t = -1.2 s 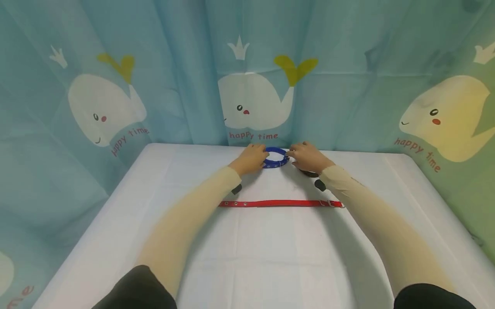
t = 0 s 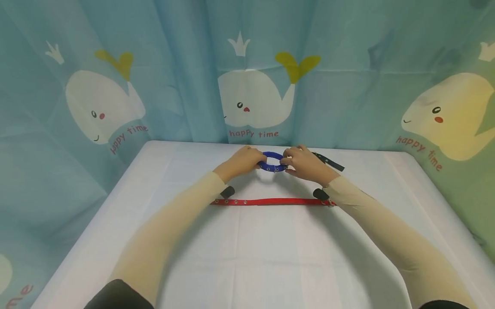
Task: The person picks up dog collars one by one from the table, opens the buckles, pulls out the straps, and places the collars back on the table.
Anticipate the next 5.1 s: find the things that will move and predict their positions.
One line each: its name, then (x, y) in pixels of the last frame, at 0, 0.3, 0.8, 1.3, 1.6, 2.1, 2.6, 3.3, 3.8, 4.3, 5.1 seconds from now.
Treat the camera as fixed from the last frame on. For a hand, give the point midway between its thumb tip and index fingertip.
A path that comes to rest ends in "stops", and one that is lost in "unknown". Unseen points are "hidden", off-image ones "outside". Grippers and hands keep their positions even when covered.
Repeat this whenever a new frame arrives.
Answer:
blue dog collar: (273, 162) (272, 175) (275, 184) (278, 184) (278, 183) (277, 184) (277, 182) (278, 182) (277, 180) stops
left hand: (263, 168) (260, 179) (270, 190) (271, 187) (272, 186) (273, 187) (275, 184) (275, 184) (274, 183) (273, 185) (270, 186)
right hand: (283, 170) (284, 179) (283, 189) (284, 189) (282, 189) (282, 185) (279, 183) (280, 184) stops

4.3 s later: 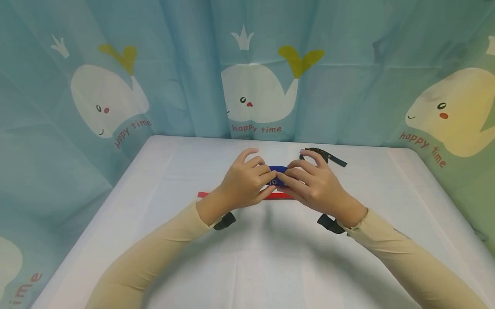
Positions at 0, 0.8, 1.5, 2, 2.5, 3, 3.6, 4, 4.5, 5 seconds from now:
blue dog collar: (278, 175) (276, 176) (279, 179) (281, 181) (279, 177) (279, 182) (279, 188) (283, 184) (285, 181) (280, 182)
left hand: (276, 179) (273, 180) (278, 182) (277, 185) (270, 181) (272, 186) (273, 188) (281, 189) (278, 183) (272, 181)
right hand: (280, 181) (283, 182) (282, 181) (281, 185) (291, 185) (289, 188) (290, 185) (287, 184) (293, 183) (292, 184)

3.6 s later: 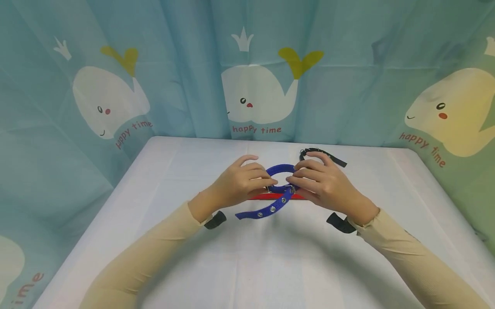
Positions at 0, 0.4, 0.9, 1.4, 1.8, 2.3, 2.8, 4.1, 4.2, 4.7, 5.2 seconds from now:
blue dog collar: (279, 188) (283, 183) (285, 181) (280, 181) (278, 180) stops
left hand: (273, 187) (281, 189) (278, 183) (272, 181) (273, 180) (270, 178) (270, 180) (266, 175) (265, 174) (274, 179) (274, 179)
right hand: (290, 185) (287, 184) (293, 182) (292, 183) (290, 183) (286, 184) (284, 186) (282, 180) (283, 179) (282, 176) (279, 178)

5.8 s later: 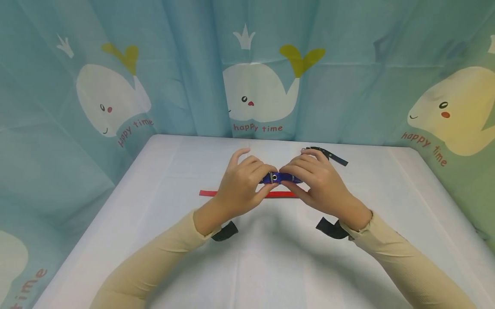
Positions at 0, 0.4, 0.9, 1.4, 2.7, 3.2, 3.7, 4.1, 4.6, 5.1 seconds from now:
right hand: (282, 178) (282, 179) (282, 178) (280, 178) (282, 180) (282, 180) (284, 179) (283, 180) (295, 176) (294, 178)

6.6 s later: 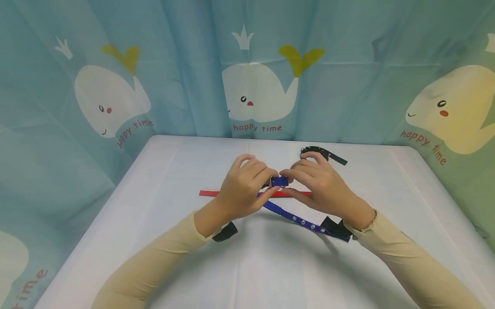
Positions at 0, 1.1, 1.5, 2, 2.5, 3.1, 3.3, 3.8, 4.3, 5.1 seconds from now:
left hand: (277, 182) (274, 184) (259, 181) (242, 189) (222, 183) (217, 181) (217, 183) (218, 184) (232, 178) (303, 159)
right hand: (282, 184) (297, 187) (319, 183) (338, 189) (348, 182) (339, 184) (337, 185) (337, 187) (341, 183) (326, 166)

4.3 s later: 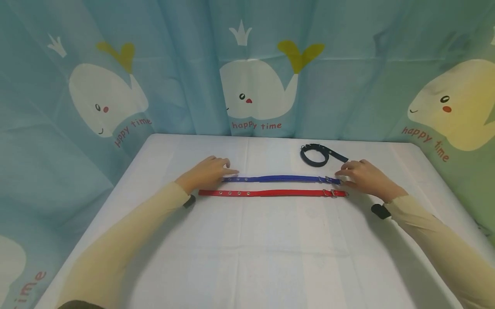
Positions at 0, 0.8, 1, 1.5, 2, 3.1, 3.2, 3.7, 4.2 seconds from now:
black dog collar: (316, 155) (316, 155) (317, 155) (316, 158) (319, 153) (299, 158) stops
left hand: (231, 177) (303, 157) (306, 159) (307, 159) (309, 157) (281, 160) stops
right hand: (342, 181) (326, 164) (325, 165) (323, 166) (329, 162) (312, 169) (310, 168) (310, 171) (299, 172)

